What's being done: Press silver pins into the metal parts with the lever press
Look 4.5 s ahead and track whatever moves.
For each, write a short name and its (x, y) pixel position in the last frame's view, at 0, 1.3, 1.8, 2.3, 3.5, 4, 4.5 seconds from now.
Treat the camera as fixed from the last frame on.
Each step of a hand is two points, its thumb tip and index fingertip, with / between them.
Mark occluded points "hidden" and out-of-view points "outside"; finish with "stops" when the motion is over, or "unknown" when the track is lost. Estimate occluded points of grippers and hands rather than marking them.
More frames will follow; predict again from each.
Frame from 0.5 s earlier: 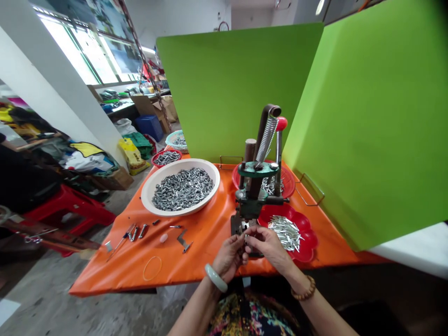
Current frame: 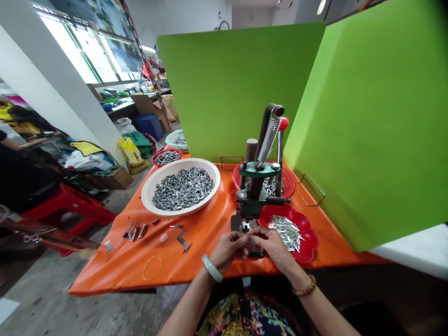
press lever with red knob: (281, 152) (299, 196) hidden hidden (281, 152) stops
small metal part: (247, 235) (246, 225) (247, 226) (247, 226) (245, 230) (243, 225) (244, 226)
left hand: (248, 239)/(247, 243) (247, 225)/(245, 225) (247, 227)/(244, 226) (247, 227)/(244, 227) (250, 238)/(245, 238) (244, 230)/(245, 222) (247, 230)/(245, 222)
right hand: (250, 237)/(248, 237) (347, 157)/(332, 159) unknown

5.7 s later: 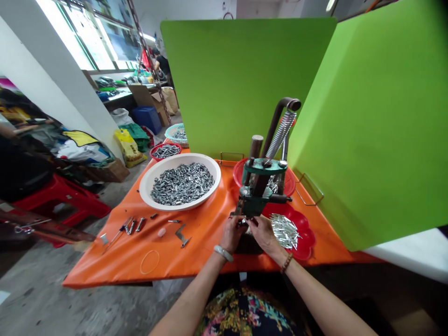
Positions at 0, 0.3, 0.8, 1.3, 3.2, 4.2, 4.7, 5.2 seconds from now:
press lever with red knob: (286, 149) (286, 149) (286, 149) (305, 231) (283, 154) (286, 151) stops
small metal part: hidden hidden hidden hidden hidden hidden (203, 200) (241, 230)
left hand: (245, 228)/(245, 219) (245, 223)/(246, 221) (247, 224)/(247, 224) (246, 224)/(246, 224) (223, 213)/(225, 211) (183, 194)/(184, 196) (201, 198)/(202, 195) (242, 230)/(244, 232)
right hand: (249, 218)/(247, 222) (248, 220)/(248, 221) (304, 106)/(291, 115) (315, 184)/(329, 274) (292, 130)/(290, 119) unknown

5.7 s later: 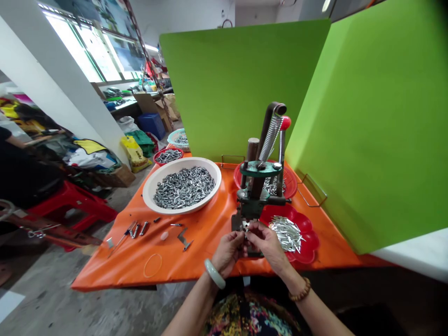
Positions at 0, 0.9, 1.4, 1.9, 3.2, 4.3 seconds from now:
small metal part: (245, 232) (248, 225) (248, 223) (247, 223) (247, 232) (245, 225)
left hand: (244, 233)/(247, 239) (249, 231)/(248, 229) (250, 226)/(247, 226) (249, 226)/(246, 226) (249, 236)/(246, 236) (245, 230)/(245, 222)
right hand: (247, 233)/(248, 231) (258, 221)/(257, 220) (289, 109)/(274, 117) unknown

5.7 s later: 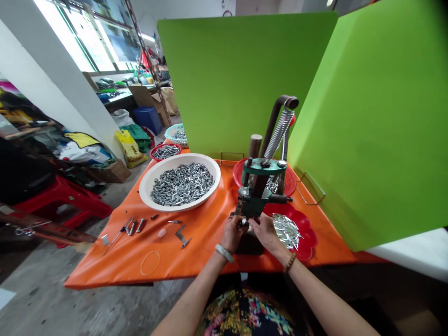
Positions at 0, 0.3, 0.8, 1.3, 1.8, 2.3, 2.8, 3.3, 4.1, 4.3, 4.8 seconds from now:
press lever with red knob: (285, 149) (285, 149) (285, 148) (306, 232) (288, 245) (277, 234) (279, 241) (291, 152) (284, 150) stops
small metal part: hidden hidden hidden hidden hidden hidden hidden hidden (199, 196) (223, 218) (227, 221)
left hand: (245, 228)/(244, 220) (245, 224)/(246, 221) (247, 224)/(246, 225) (246, 224)/(246, 224) (248, 229)/(245, 219) (248, 228)/(245, 220) (246, 230)/(245, 220) (182, 194)/(186, 192) (202, 191)/(201, 192) (224, 212)/(220, 212) (241, 226)/(233, 218)
right hand: (250, 218)/(249, 220) (247, 220)/(247, 221) (301, 105)/(284, 116) (314, 219)/(331, 309) (264, 328)/outside (253, 267)/(243, 264) (252, 288)/(255, 295) (309, 124)/(300, 106) (244, 226)/(245, 226) (253, 217)/(257, 221) (270, 212)/(269, 213)

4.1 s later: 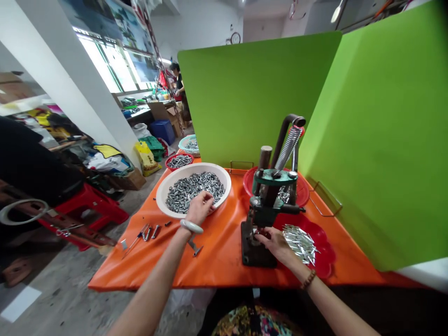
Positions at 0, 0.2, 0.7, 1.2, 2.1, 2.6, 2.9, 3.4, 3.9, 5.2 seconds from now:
press lever with red knob: (295, 161) (295, 161) (295, 161) (295, 161) (319, 186) (308, 256) (307, 257) (301, 166) (295, 159) (295, 159)
small metal part: (212, 204) (235, 227) (239, 230) (255, 232) (260, 230) (259, 231) (261, 231) (259, 236) (260, 236) (256, 232)
left hand: (215, 200)/(213, 200) (236, 221)/(232, 221) (254, 236)/(245, 227) (259, 236)/(252, 235) (261, 232)/(257, 233) (261, 233)/(257, 234) (261, 233)/(257, 233) (263, 242)/(256, 238) (264, 243)/(256, 240) (257, 238)/(256, 230)
right hand: (256, 236)/(257, 236) (265, 227)/(269, 232) (283, 222)/(282, 223) (290, 208)/(292, 210) (348, 146)/(345, 151) (331, 329)/outside outside (311, 126)/(303, 126) (271, 235)/(269, 233) (286, 237)/(283, 238)

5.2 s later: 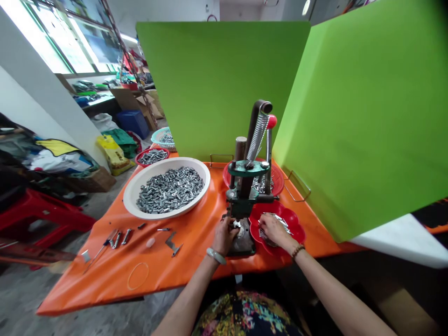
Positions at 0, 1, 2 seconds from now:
right hand: (264, 225)/(261, 226) (246, 220)/(245, 216) (238, 222)/(239, 224)

